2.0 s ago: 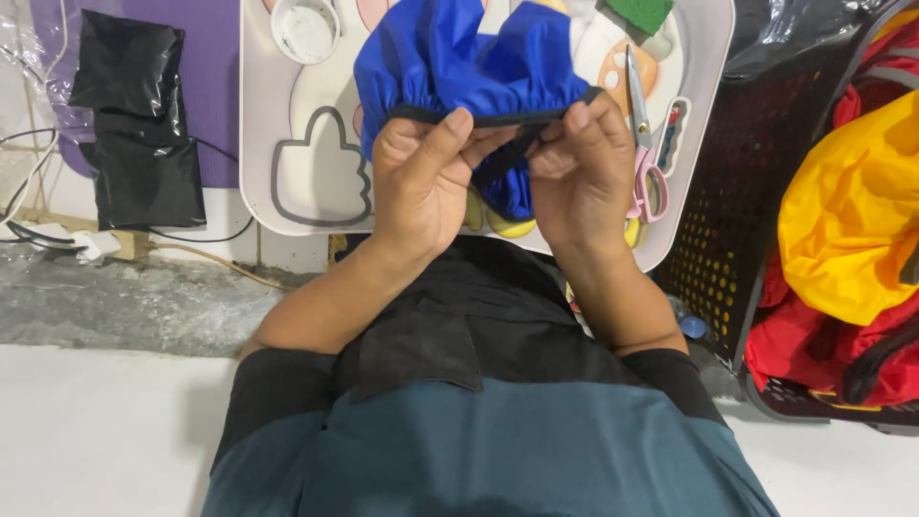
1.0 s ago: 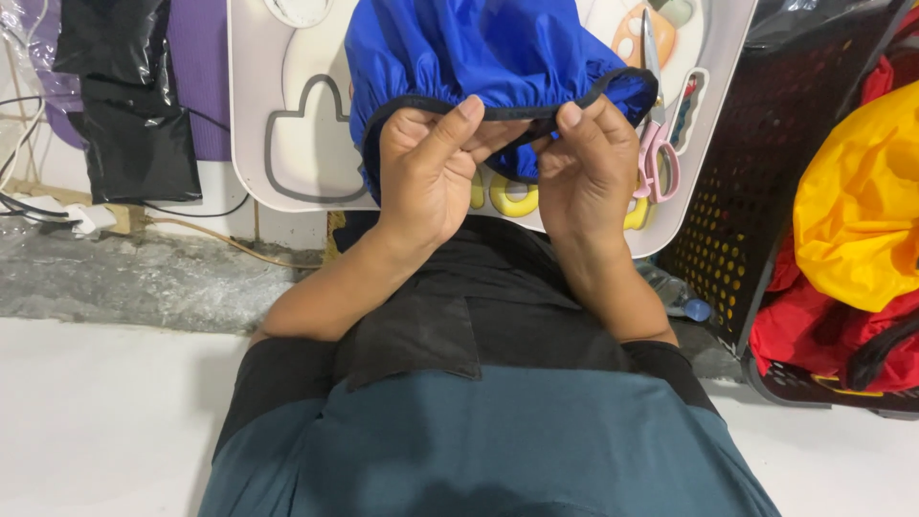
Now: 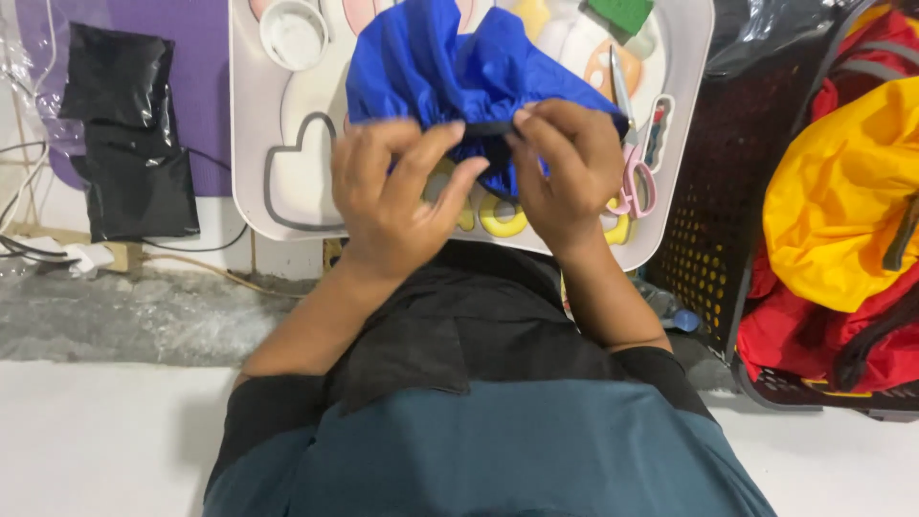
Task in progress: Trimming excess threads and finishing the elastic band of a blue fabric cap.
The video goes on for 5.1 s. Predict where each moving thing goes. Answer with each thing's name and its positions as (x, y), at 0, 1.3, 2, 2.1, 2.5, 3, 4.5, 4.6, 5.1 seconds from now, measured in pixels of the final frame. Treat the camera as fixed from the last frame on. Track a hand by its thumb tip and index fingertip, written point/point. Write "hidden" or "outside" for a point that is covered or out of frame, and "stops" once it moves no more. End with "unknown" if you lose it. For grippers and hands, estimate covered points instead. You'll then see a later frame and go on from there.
blue fabric cap with black elastic band: (467, 79) (470, 115) (453, 107) (450, 111) (442, 71) (460, 58) (488, 88) stops
left hand: (480, 150)/(456, 123) outside/(408, 39) outside/(403, 20) (421, 35)/(420, 47) (414, 46)/(400, 20) (425, 16)/(393, 44) outside outside (442, 37)/(447, 24)
right hand: (512, 128)/(522, 116) (612, 85)/(607, 62) (587, 85)/(582, 67) (547, 91)/(544, 73) (519, 80)/(546, 52) (552, 40)/(559, 31) (631, 78)/(622, 79) (630, 78)/(618, 80) (598, 77)/(590, 84)

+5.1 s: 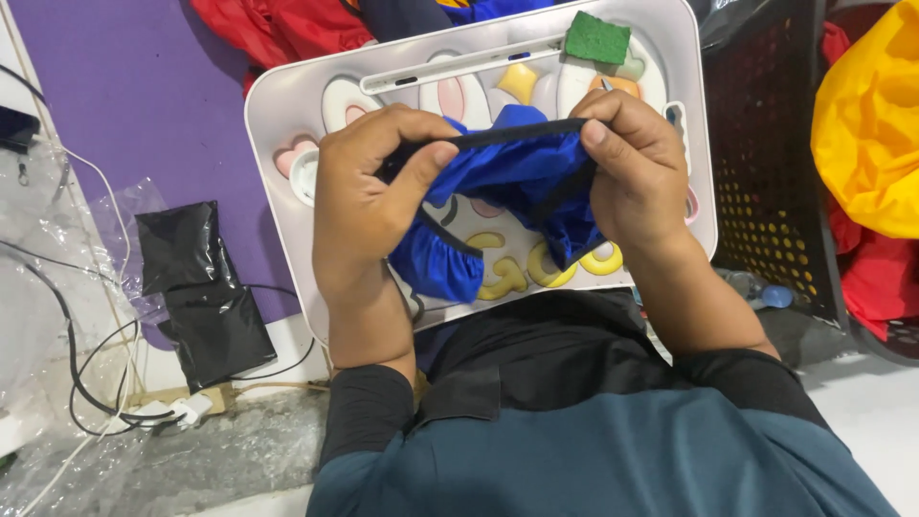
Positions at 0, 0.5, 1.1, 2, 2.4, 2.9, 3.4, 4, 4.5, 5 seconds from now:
blue fabric cap with black elastic band: (503, 180) (481, 162) (477, 159) (485, 156) (505, 179) (483, 181) (469, 220) (450, 158) (446, 152) (480, 173)
left hand: (452, 153)/(454, 142) (438, 158)/(432, 142) (426, 153)/(419, 193) (412, 152)/(400, 185) (403, 156)/(411, 150) (342, 152)/(364, 152) (429, 166)/(434, 160) (368, 161)/(367, 190) (309, 162)/(311, 212) (390, 128)/(390, 128)
right hand: (590, 132)/(584, 139) (530, 97)/(526, 87) (560, 115)/(563, 127) (596, 119)/(609, 131) (595, 119)/(593, 118) (615, 82)/(614, 88) (450, 178)/(449, 122) (572, 93)/(567, 121) (600, 96)/(605, 119) (570, 121)/(569, 122)

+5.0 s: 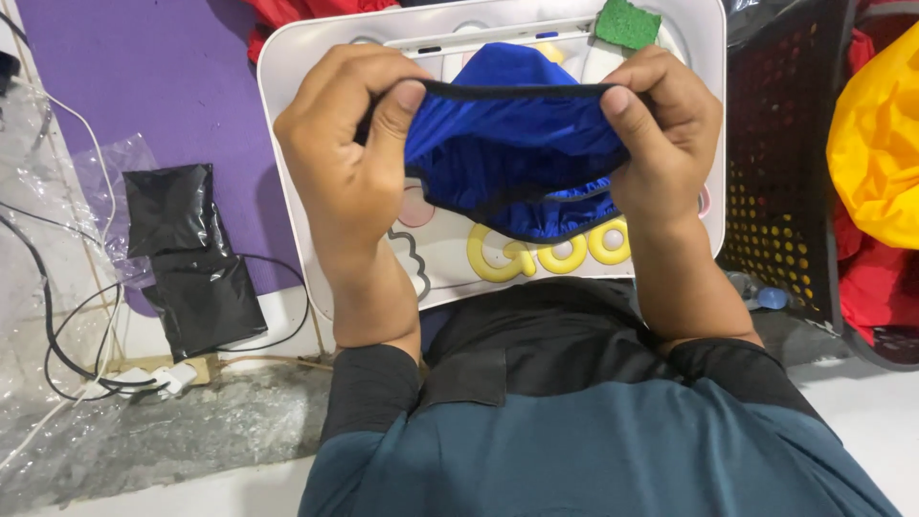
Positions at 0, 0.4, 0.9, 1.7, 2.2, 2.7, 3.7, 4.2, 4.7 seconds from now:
blue fabric cap with black elastic band: (514, 144) (501, 150) (492, 152) (533, 162) (534, 156) (525, 146) (530, 150) (529, 143) (517, 137)
left hand: (430, 83)/(429, 83) (361, 70)/(378, 77) (331, 80)/(354, 87) (472, 131)/(477, 100) (502, 132)/(500, 142) (448, 138)/(430, 171) (523, 135)/(509, 161) (453, 112)/(438, 150) (414, 97)/(390, 111)
right hand: (611, 98)/(610, 99) (636, 95)/(633, 107) (637, 94)/(633, 102) (619, 95)/(616, 100) (580, 83)/(593, 54) (648, 98)/(650, 128) (550, 125)/(559, 143) (640, 121)/(640, 152) (619, 122)/(622, 120)

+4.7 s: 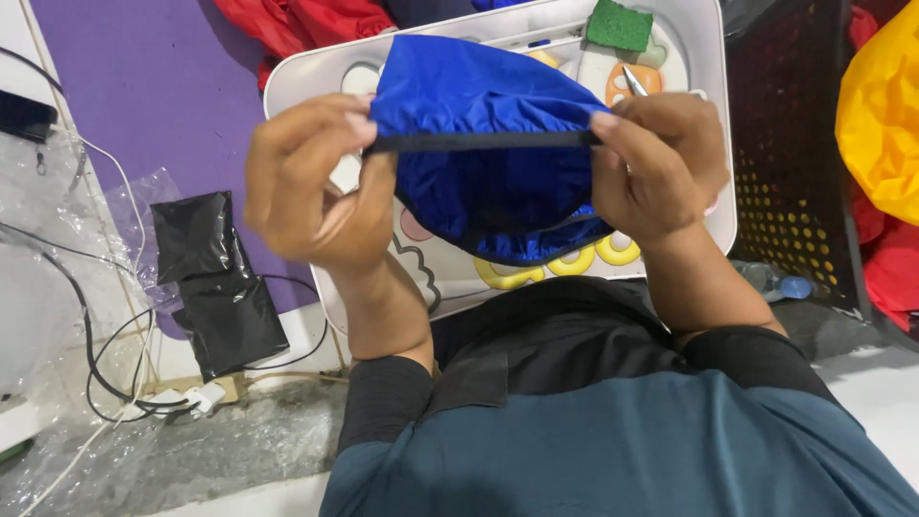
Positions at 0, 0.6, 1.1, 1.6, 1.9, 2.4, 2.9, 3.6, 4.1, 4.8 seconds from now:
blue fabric cap with black elastic band: (497, 146) (521, 164) (517, 167) (519, 167) (523, 162) (529, 159) (528, 158) (504, 159) stops
left hand: (395, 117)/(367, 134) (413, 133)/(414, 166) (398, 138)/(395, 171) (427, 158)/(435, 152) (469, 144)/(459, 124) (469, 113)/(476, 113) (474, 119)/(470, 137) (396, 131)/(389, 158) (406, 127)/(418, 127) (415, 116)/(426, 112)
right hand: (603, 123)/(601, 122) (679, 92)/(675, 94) (684, 95)/(684, 95) (658, 101)/(661, 100) (590, 123)/(610, 100) (589, 97)/(601, 107) (591, 100)/(592, 112) (644, 94)/(646, 108) (649, 94)/(650, 112) (652, 91)/(659, 109)

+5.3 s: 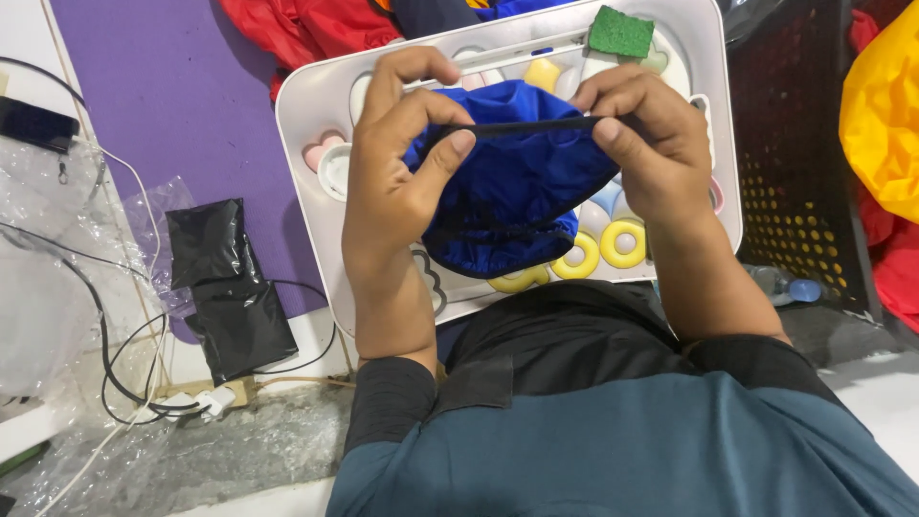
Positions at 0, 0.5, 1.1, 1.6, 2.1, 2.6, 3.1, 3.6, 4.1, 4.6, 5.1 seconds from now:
blue fabric cap with black elastic band: (508, 172) (512, 188) (520, 189) (521, 178) (525, 183) (528, 177) (519, 172) (521, 171) (524, 167) (527, 170) (528, 155)
left hand: (473, 146)/(465, 140) (442, 145)/(463, 137) (502, 154)/(470, 147) (501, 128)/(502, 114) (515, 142)/(504, 142) (473, 128)/(481, 129) (435, 124)/(442, 132) (436, 129)/(436, 131) (456, 138)/(456, 138) (460, 140)/(461, 142) (437, 130)/(424, 130)
right hand: (601, 127)/(599, 129) (610, 124)/(607, 127) (595, 127)/(594, 131) (704, 125)/(686, 109) (600, 128)/(611, 129) (616, 115)/(621, 116) (657, 104)/(665, 121) (662, 112)/(682, 123) (636, 125)/(642, 154) (630, 130)/(634, 158) (691, 120)/(704, 96)

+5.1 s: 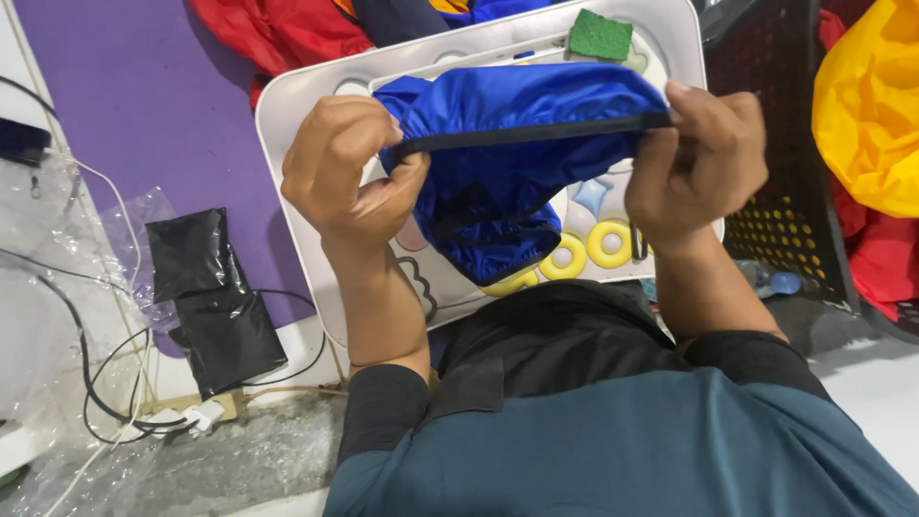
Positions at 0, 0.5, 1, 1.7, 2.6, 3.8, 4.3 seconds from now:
blue fabric cap with black elastic band: (503, 155) (501, 155) (497, 159) (495, 164) (490, 200) (499, 197) (510, 199)
left hand: (410, 134)/(394, 135) (406, 134)/(404, 131) (386, 122)/(412, 144) (539, 172)/(536, 119) (547, 158)/(532, 146) (515, 135)/(509, 123) (533, 157)/(537, 147)
right hand: (664, 114)/(675, 90) (642, 122)/(680, 134) (658, 110)/(653, 121) (579, 140)/(605, 155) (552, 151)/(571, 146) (629, 218)/(625, 178) (575, 155)/(573, 124)

